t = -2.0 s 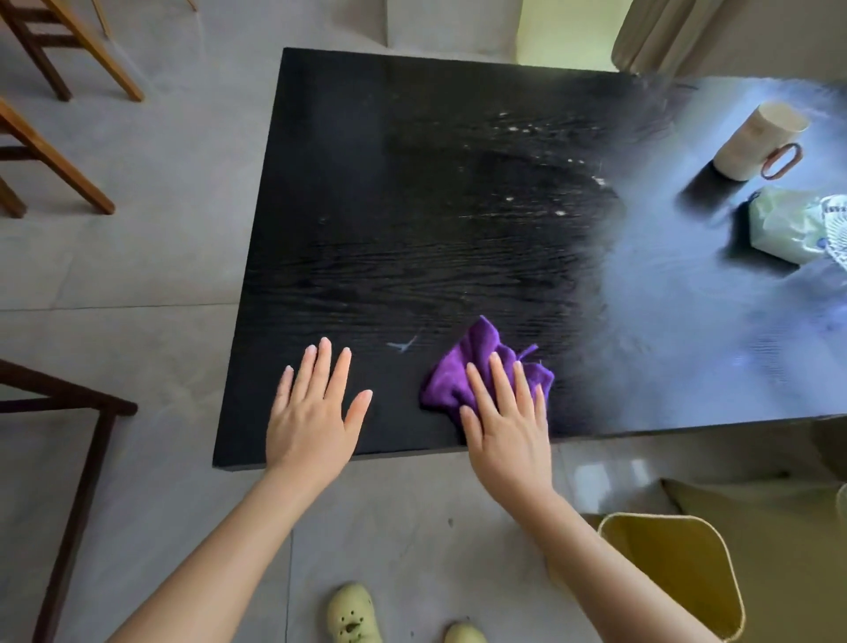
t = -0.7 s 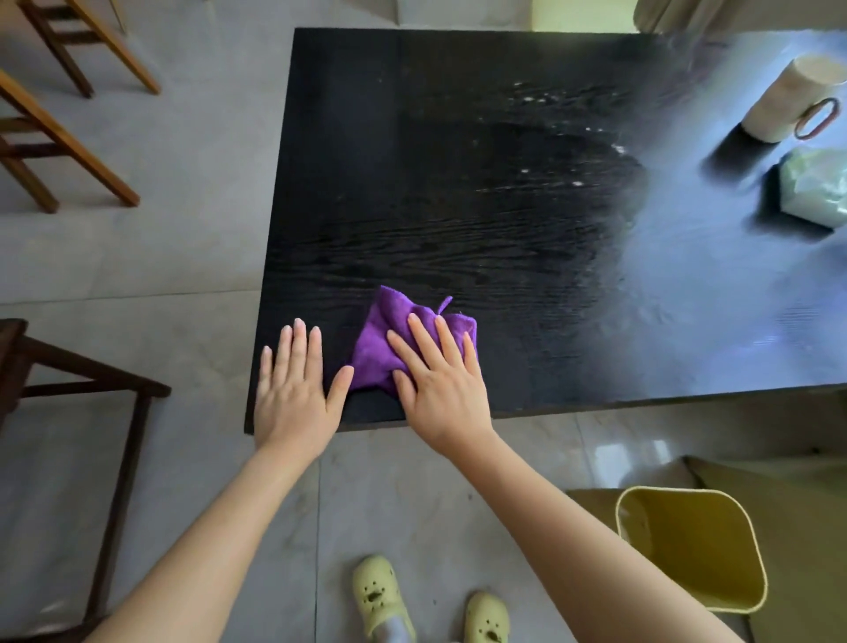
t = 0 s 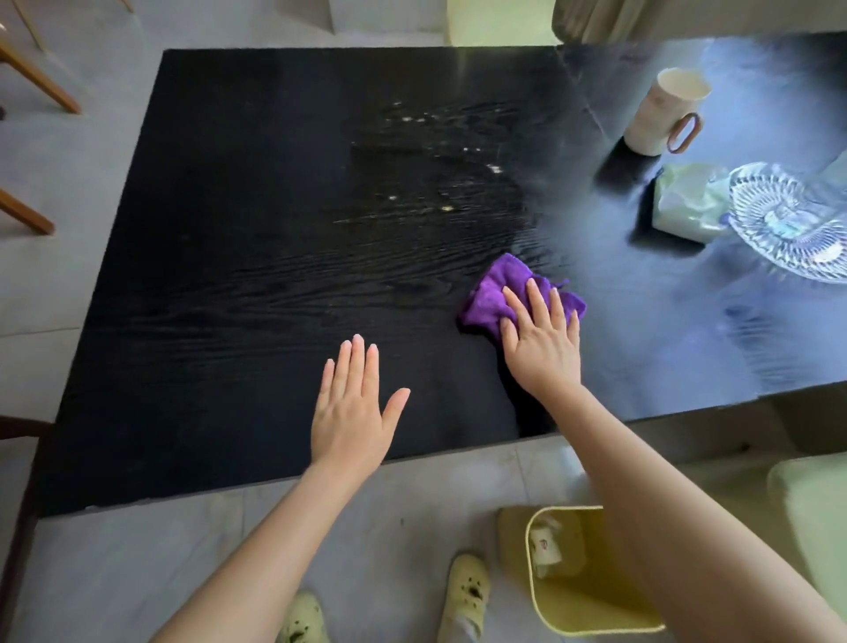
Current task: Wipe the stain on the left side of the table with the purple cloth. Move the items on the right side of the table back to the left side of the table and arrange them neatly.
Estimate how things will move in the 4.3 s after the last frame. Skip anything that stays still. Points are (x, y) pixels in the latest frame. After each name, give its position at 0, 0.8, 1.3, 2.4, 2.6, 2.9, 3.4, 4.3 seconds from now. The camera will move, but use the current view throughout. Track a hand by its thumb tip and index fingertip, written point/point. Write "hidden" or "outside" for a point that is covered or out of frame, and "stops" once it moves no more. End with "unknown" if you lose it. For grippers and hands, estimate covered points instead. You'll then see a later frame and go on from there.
purple cloth: (519, 301) (517, 353) (600, 257) (756, 331) (742, 342) (761, 356) stops
pale green tissue pack: (691, 202) (691, 202) (691, 202) (691, 202) (691, 202) (691, 202) (687, 199) (472, 145)
water bottle with blue cap: (810, 212) (810, 212) (810, 212) (810, 212) (810, 212) (810, 212) (824, 182) (592, 93)
left hand: (403, 388)/(367, 342) (518, 311)/(517, 304) (721, 147)/(747, 146) (802, 352)/(802, 354) (797, 371)/(792, 366) (797, 302)/(779, 300) (708, 201)/(659, 205) (481, 140)/(466, 138)
right hand: (505, 321)/(509, 291) (557, 308)/(527, 257) (695, 254)/(695, 246) outside/(845, 359) outside/(841, 369) outside (829, 170)/outside (593, 76)/(616, 66)

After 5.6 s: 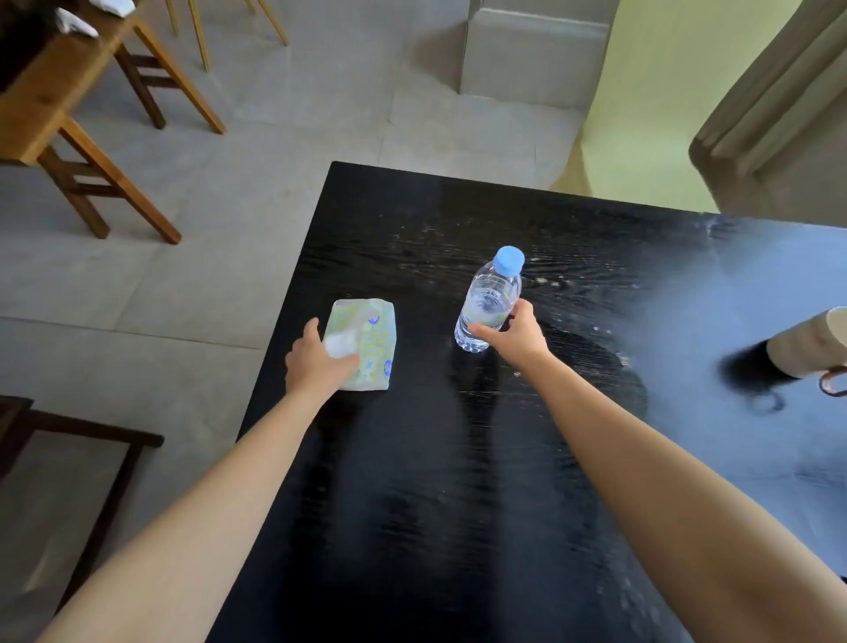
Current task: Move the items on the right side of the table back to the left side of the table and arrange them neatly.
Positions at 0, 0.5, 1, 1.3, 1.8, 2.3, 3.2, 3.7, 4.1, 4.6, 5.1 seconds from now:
cream mug with brown handle: (810, 346) (810, 346) (810, 346) (810, 346) (823, 336) (808, 347) (619, 332) (531, 387) (523, 389) (492, 374) (484, 386)
clear patterned glass plate: outside outside outside outside outside outside (695, 379) (631, 373) (646, 376) stops
left hand: (355, 358)/(314, 321) (460, 345)/(439, 315) (813, 410)/(750, 391) outside/(837, 403) outside outside/(838, 393) (653, 374)/(658, 387) (560, 433)/(561, 454) (532, 433)/(536, 446) (530, 425)/(528, 418) (474, 420)/(469, 360)
right hand: (470, 326)/(505, 304) (563, 363)/(566, 359) (838, 434)/(818, 429) outside outside outside (777, 433)/(789, 429) (703, 430)/(694, 425) (717, 433)/(730, 415) (535, 401)/(530, 426) (536, 398)/(530, 401)

